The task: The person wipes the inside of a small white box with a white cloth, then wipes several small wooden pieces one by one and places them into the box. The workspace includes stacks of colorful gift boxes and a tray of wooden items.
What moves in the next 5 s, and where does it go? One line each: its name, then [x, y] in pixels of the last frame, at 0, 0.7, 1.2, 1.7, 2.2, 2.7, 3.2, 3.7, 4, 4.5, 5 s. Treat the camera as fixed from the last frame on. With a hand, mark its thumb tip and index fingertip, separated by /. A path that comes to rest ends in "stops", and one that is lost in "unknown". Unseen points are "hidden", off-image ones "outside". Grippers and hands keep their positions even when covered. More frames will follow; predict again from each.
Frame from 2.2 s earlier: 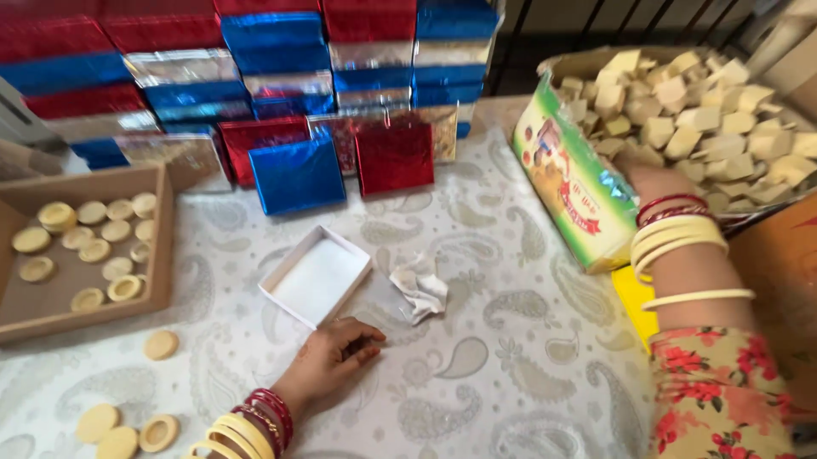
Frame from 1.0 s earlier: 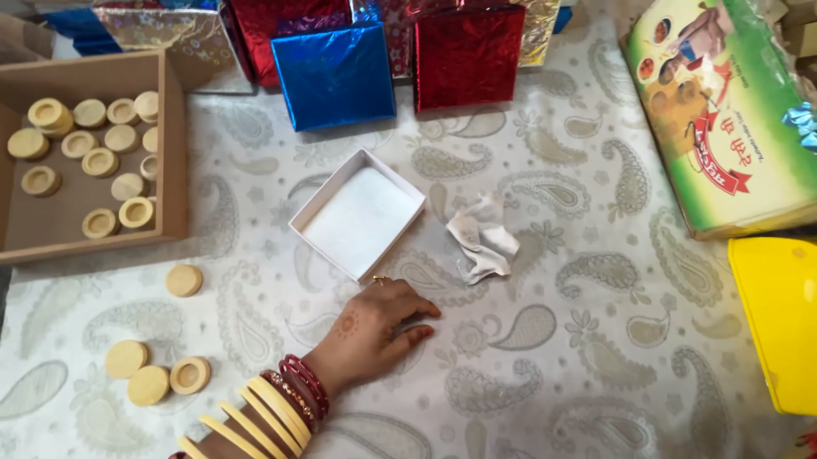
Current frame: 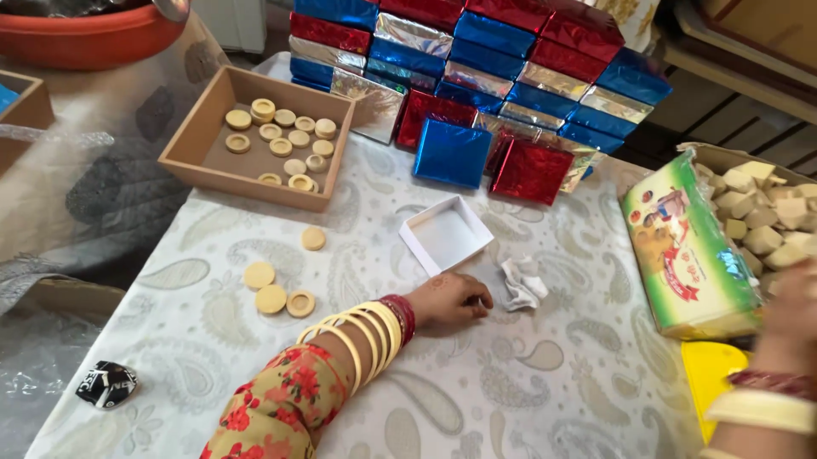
small white cloth: [522, 283] [522, 283] [522, 283] [506, 270] [468, 311] [482, 294] [457, 288] [483, 286] [464, 300] [475, 306] [477, 309]
wooden spinning top: hidden [529, 304] [489, 299] [452, 295] [458, 292] [464, 289] [465, 295] [466, 302] hidden hidden hidden
wooden spinning top: hidden hidden [488, 343] [467, 359] stops
left hand: [481, 314]/[484, 305] [468, 310]/[475, 297] [476, 329]/[476, 295] [458, 308]/[439, 283] [452, 316]/[452, 287] [451, 303]/[442, 291] [455, 319]/[442, 314] [454, 320]/[442, 314] [455, 316]/[443, 314] [465, 320]/[446, 306] [456, 319]/[446, 309]
right hand: [743, 283]/[769, 267] [547, 323]/[551, 298] [520, 315]/[507, 292] [500, 269]/[498, 252] [471, 322]/[461, 305] [487, 297]/[481, 287] [473, 302]/[459, 276] [477, 290]/[478, 274] [461, 316]/[459, 294] [468, 306]/[466, 291] [467, 304]/[471, 299]

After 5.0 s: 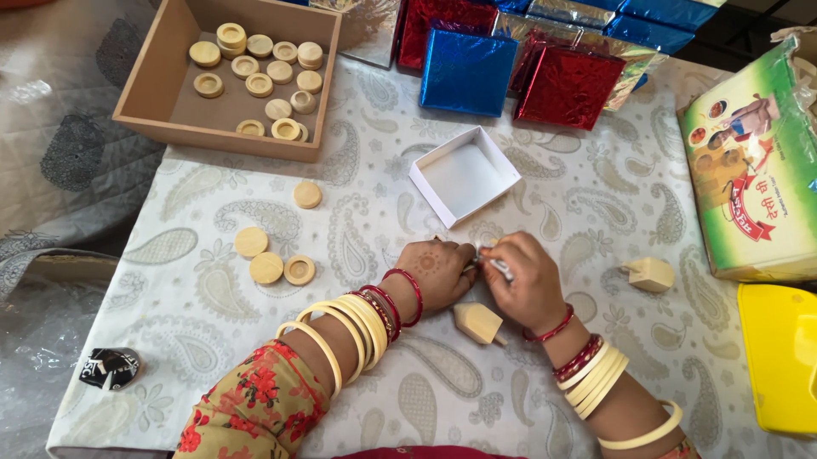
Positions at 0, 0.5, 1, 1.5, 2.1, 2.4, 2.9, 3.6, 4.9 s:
small white cloth: [495, 263] [506, 246] [512, 245] [510, 249] [494, 252] [490, 259] [491, 253] [488, 255] [490, 249]
right hand: [485, 258]/[490, 252] [495, 246]/[499, 241] [497, 244]/[500, 240] [495, 249]/[496, 245] [488, 252]/[491, 244] [484, 258]/[485, 252] [484, 255]/[487, 250] [483, 258]/[485, 250] [486, 251]/[488, 242]

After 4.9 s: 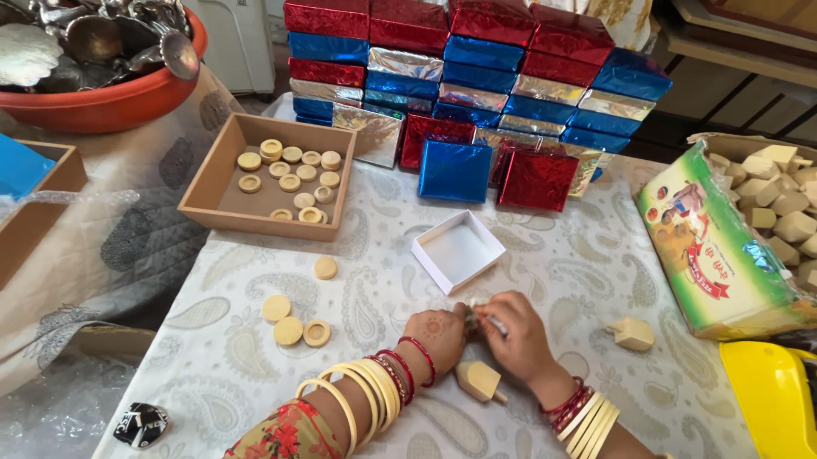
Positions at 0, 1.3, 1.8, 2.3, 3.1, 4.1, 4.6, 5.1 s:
small white cloth: [485, 315] [502, 303] [495, 304] [473, 307] [491, 304] [469, 316] [496, 302] [488, 301]
right hand: [481, 318]/[482, 309] [497, 301]/[497, 299] [493, 302]/[489, 302] [482, 319]/[477, 304] [492, 306]/[485, 295] [480, 324]/[473, 310] [502, 302]/[496, 292] [495, 303]/[488, 294]

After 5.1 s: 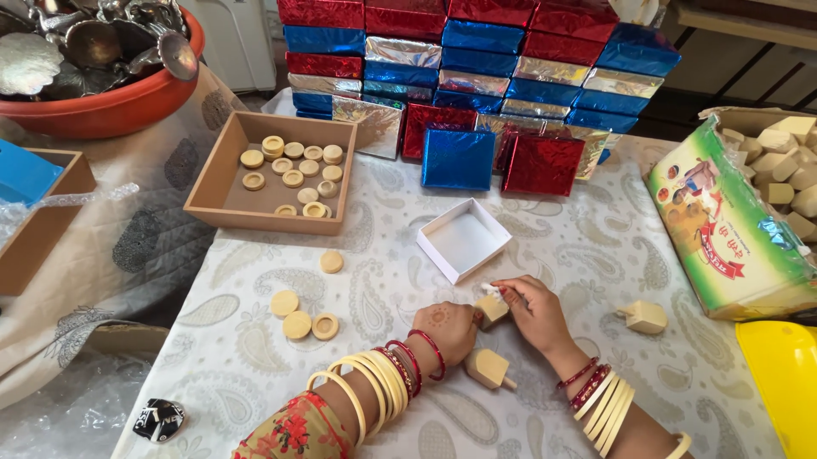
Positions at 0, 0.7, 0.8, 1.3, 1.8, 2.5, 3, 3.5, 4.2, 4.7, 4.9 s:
small white cloth: [494, 291] [495, 294] [494, 296] [477, 309] [496, 298] [495, 293] [474, 300] [495, 287] [492, 286] [500, 286] [503, 280]
wooden spinning top: [492, 309] [490, 310] [489, 310] [487, 309] [486, 307] [481, 299] [481, 298] [481, 296] [485, 296] [484, 294] [490, 291]
left hand: [473, 322]/[471, 323] [469, 322]/[468, 320] [469, 320]/[464, 314] [464, 322]/[461, 318] [464, 322]/[468, 318] [464, 309]/[461, 309] [461, 316]/[455, 314] [461, 314]/[457, 310] [461, 312]/[457, 306] [458, 308]/[458, 302] [460, 309]/[462, 300]
right hand: [502, 292]/[494, 284] [499, 297]/[494, 286] [500, 295]/[494, 287] [489, 318]/[483, 306] [507, 312]/[499, 301] [497, 305]/[492, 288] [499, 318]/[476, 309] [502, 299]/[495, 283] [509, 301]/[493, 287] [504, 294]/[498, 278] [513, 291]/[506, 274]

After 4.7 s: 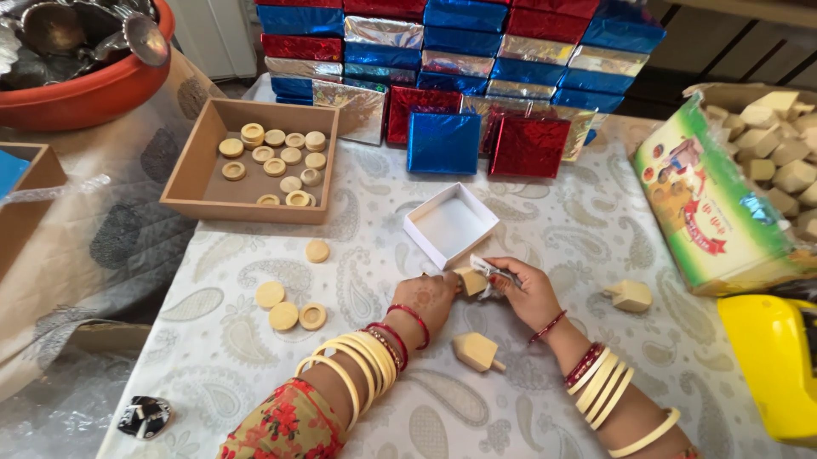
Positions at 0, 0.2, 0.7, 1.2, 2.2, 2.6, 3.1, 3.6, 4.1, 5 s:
small white cloth: [486, 272] [490, 266] [472, 276] [475, 294] [465, 284] [485, 281] [505, 277] [485, 279] [497, 267] [496, 323]
wooden spinning top: [471, 280] [476, 278] [467, 290] hidden hidden [488, 280] [480, 288] [474, 297] [469, 284] [476, 295]
left hand: [445, 295]/[445, 289] [447, 296]/[449, 287] [441, 301]/[443, 292] [462, 315]/[475, 318] [466, 290]/[468, 303] [494, 309]/[473, 279] [482, 301]/[474, 282] [479, 313]/[469, 282] [468, 279]/[477, 283] [476, 308]/[466, 281]
right hand: [491, 280]/[485, 265] [499, 276]/[493, 260] [485, 292]/[477, 269] [482, 298]/[472, 276] [469, 310]/[465, 275] [514, 265]/[492, 269] [492, 270]/[504, 272] [482, 287]/[489, 277] [512, 285]/[513, 272] [489, 293]/[483, 293]

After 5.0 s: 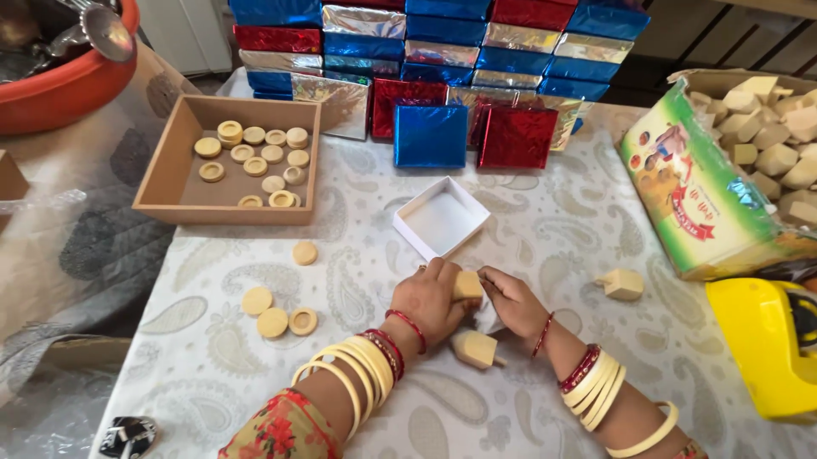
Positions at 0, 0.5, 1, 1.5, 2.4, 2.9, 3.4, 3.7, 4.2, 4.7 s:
small white cloth: [488, 312] [479, 290] [470, 295] [472, 288] [484, 312] [515, 257] [474, 269] [505, 266] [482, 267] [474, 272]
wooden spinning top: [467, 286] [457, 279] [455, 292] [454, 291] [467, 286] [451, 265] [455, 272] [448, 268] [467, 285] [462, 280]
left hand: [468, 299]/[457, 271] [472, 278]/[454, 265] [457, 283]/[456, 268] [463, 285]/[456, 264] [453, 292]/[469, 263] [469, 277]/[449, 248] [469, 286]/[455, 254] [461, 274]/[453, 254] [480, 299]/[468, 266] [476, 291]/[461, 257]
right hand: [480, 282]/[474, 283] [476, 291]/[477, 283] [479, 291]/[476, 282] [480, 294]/[477, 286] [487, 274]/[468, 279] [526, 260]/[525, 250] [478, 292]/[479, 274] [524, 282]/[528, 264] [494, 275]/[484, 260] [481, 282]/[473, 258]

